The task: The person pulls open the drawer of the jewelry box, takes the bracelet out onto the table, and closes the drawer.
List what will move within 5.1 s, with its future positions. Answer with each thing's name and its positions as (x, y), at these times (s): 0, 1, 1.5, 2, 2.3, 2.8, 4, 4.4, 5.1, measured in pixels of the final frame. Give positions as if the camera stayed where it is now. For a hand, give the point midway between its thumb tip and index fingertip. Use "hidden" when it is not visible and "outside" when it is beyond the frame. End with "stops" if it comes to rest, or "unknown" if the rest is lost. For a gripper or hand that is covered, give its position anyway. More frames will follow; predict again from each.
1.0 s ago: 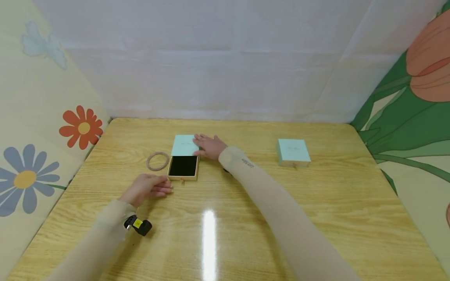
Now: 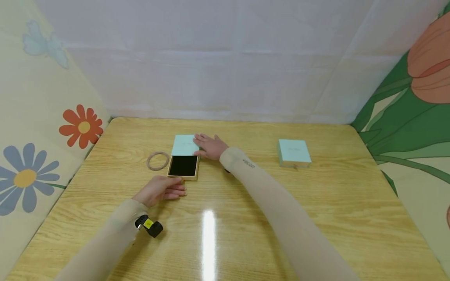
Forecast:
left hand: (184, 182) (185, 181) (185, 178) (186, 176) (187, 174) (186, 173) (187, 170) stops

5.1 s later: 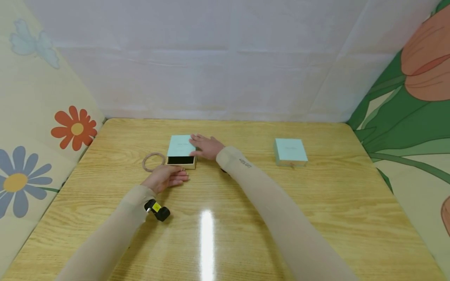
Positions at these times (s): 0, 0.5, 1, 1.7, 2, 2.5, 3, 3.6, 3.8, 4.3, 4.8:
left hand: (184, 169) (184, 168) (184, 167) (184, 166) (184, 165) (185, 164) (185, 162) (184, 160) (185, 160) (185, 162) (185, 165)

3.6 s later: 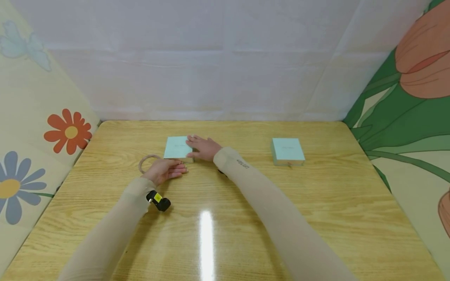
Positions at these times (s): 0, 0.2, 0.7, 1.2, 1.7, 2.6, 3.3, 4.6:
left hand: (181, 162) (182, 162) (182, 164) (182, 166) (184, 167) (191, 168) (197, 170) (206, 172)

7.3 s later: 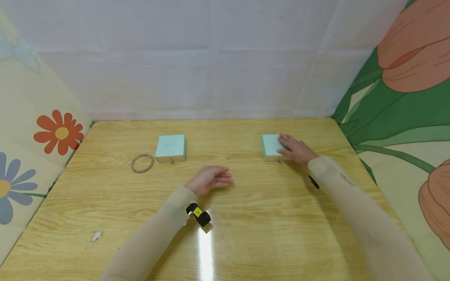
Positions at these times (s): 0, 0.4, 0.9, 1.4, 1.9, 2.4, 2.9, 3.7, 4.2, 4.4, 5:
left hand: (229, 171) (236, 173) (243, 173) (255, 172) (265, 171) (270, 170) (276, 170) (280, 167) (283, 162) (284, 161) (287, 159)

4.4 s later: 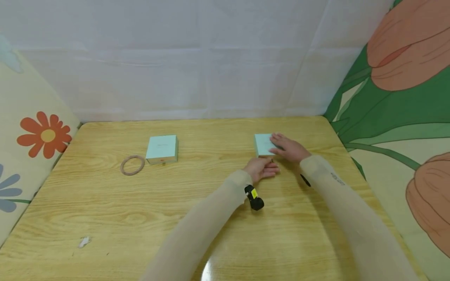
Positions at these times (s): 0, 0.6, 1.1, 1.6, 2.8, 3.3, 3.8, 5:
left hand: (277, 160) (279, 158) (280, 160) (279, 162) (279, 164) (280, 166) (281, 169) (282, 172)

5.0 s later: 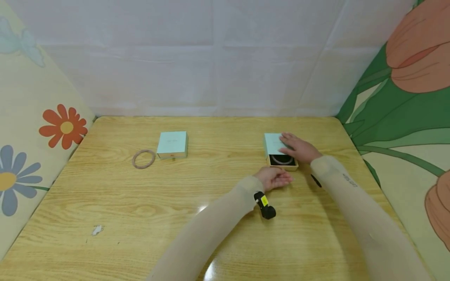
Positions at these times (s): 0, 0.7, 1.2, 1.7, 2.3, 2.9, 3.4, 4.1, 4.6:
left hand: (290, 172) (291, 174) (291, 175) (292, 177) (292, 179) (293, 181) (293, 183) (291, 184) (290, 170)

